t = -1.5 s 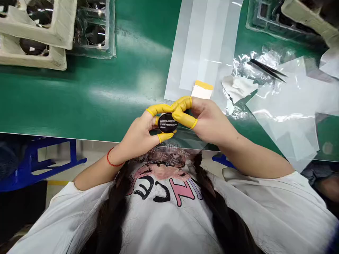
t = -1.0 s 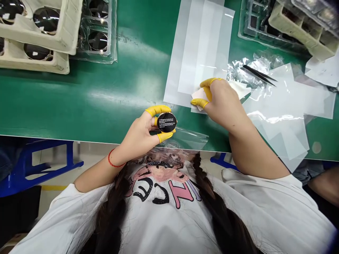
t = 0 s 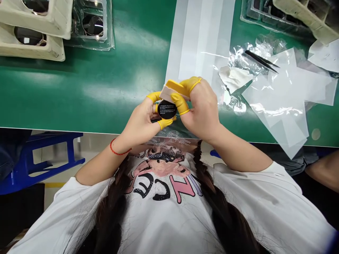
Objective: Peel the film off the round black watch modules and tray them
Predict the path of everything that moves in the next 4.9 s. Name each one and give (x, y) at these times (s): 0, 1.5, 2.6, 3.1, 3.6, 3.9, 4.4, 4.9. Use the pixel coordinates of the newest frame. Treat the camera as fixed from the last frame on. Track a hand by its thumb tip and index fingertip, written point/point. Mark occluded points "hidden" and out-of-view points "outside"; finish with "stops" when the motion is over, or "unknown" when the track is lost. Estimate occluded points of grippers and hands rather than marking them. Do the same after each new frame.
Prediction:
round black watch module: hidden hidden hidden (167, 105) (189, 116) (189, 116) (172, 107) (172, 107)
yellow and white scraper card: (174, 90) (227, 85) stops
small white wiping cloth: (235, 78) (235, 78) (235, 78) (235, 78) (235, 78) (235, 78) (237, 73) (169, 100)
clear film sheet with printed labels: (175, 137) (171, 142) (167, 123) (178, 140) (194, 139) (195, 140) (193, 132) (183, 138)
left hand: (177, 123)/(170, 98) (175, 120)/(171, 87) (153, 102)/(155, 90) (178, 120)/(172, 86) (190, 130)/(188, 89) (192, 129)/(192, 101) (182, 120)/(173, 97) (182, 119)/(174, 96)
right hand: (173, 95)/(173, 95) (164, 105)/(158, 82) unknown

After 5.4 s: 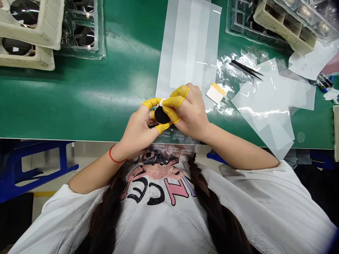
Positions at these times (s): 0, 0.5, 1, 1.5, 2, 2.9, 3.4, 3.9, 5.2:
round black watch module: (162, 114) (154, 107) (135, 111) (137, 112) (156, 118) stops
yellow and white scraper card: (216, 93) (216, 93) (216, 93) (216, 93) (216, 93) (216, 93) (216, 93) (216, 93) (213, 100)
small white wiping cloth: (163, 102) (182, 94) (174, 92) stops
clear film sheet with printed labels: (172, 145) (177, 132) (172, 127) (169, 128) (168, 140) stops
left hand: (173, 126)/(164, 103) (165, 119)/(152, 97) (152, 125)/(131, 91) (152, 126)/(137, 98) (166, 131)/(158, 107) (165, 131)/(159, 107) (164, 131)/(159, 107) stops
right hand: (161, 109)/(158, 105) (189, 96)/(186, 86) (190, 112)/(186, 98) (190, 109)/(191, 110) (161, 109)/(170, 114) (156, 112)/(164, 114) (156, 112)/(164, 113) (155, 112)/(164, 113) (206, 102)/(216, 95)

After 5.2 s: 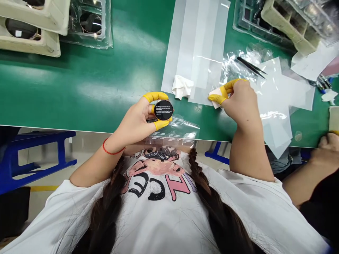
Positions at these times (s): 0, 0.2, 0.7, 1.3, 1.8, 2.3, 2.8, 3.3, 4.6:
yellow and white scraper card: (218, 97) (221, 96) (170, 118) (164, 117) (170, 93) (167, 122) (176, 126) (169, 128) (173, 124)
clear film sheet with printed labels: (176, 133) (175, 134) (167, 141) (161, 142) (169, 141) (170, 143) (169, 142) (168, 144) (165, 142)
right hand: (211, 98)/(221, 91) (212, 97)/(221, 94) (171, 121)/(169, 116) (167, 119)/(165, 116) (172, 99)/(168, 94) (176, 122)/(164, 123) (182, 127)/(171, 123) (178, 127)/(166, 127) (174, 125)/(171, 121)

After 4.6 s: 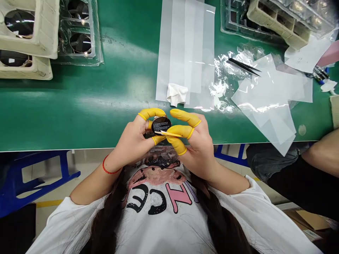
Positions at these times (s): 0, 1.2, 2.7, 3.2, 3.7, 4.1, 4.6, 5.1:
round black watch module: (161, 126) (160, 126) hidden (162, 122) (174, 109) (185, 93) (175, 100) (179, 95)
yellow and white scraper card: (169, 134) (164, 119) (216, 105) stops
clear film sheet with printed labels: (164, 152) (162, 152) hidden (175, 148) (185, 149) (187, 135) (177, 137) (188, 133)
right hand: (170, 136)/(167, 132) (168, 123)/(162, 119) unknown

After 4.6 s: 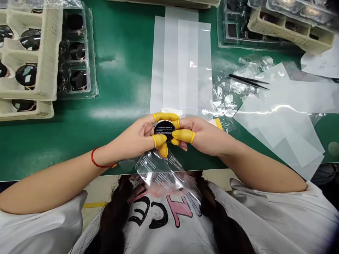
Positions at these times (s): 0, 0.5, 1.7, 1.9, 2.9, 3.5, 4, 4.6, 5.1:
clear film sheet with printed labels: (165, 173) (176, 171) (177, 158) (179, 160) (178, 160) (179, 162) (182, 159) (185, 163) (181, 161)
left hand: (171, 139)/(179, 118) (175, 144)/(177, 110) (170, 143)/(170, 112) (173, 143)/(172, 112) (173, 140)/(171, 110) (175, 142)/(172, 111) (176, 145)/(175, 118) (181, 145)/(178, 116) (176, 143)/(175, 113)
right hand: (174, 137)/(177, 143) (175, 134)/(175, 137) (163, 137)/(166, 134) (164, 138)/(167, 134) (166, 141)/(164, 131) (169, 139)/(169, 133) (165, 126)/(174, 129) (172, 120)/(176, 129) (166, 141)/(167, 133)

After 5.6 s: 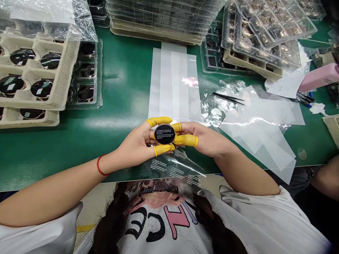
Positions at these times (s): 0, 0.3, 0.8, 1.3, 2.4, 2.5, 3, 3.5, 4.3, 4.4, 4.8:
round black watch module: (164, 134) (162, 134) (155, 130) (161, 132) (167, 139) (167, 137) (167, 138) (163, 131) (163, 128) stops
clear film sheet with printed labels: (176, 165) (174, 165) (163, 158) (173, 161) (178, 159) (178, 159) (176, 160) (175, 158) (175, 159) (175, 157) (170, 159)
left hand: (173, 148)/(170, 123) (172, 147)/(168, 122) (168, 145)/(163, 119) (168, 144)/(163, 122) (171, 149)/(168, 128) (171, 148)/(167, 126) (170, 149)/(169, 128) (169, 145)/(164, 122) (172, 143)/(164, 118) (171, 143)/(163, 118) (171, 145)/(169, 120)
right hand: (170, 143)/(163, 140) (176, 124)/(168, 124) (178, 97)/(161, 111) (172, 119)/(167, 119) (163, 130)/(168, 132) (165, 126)/(170, 132) (165, 131)/(168, 131) (166, 138)/(165, 133) (166, 144)/(164, 133) (162, 142)/(161, 130) (165, 139)/(166, 133)

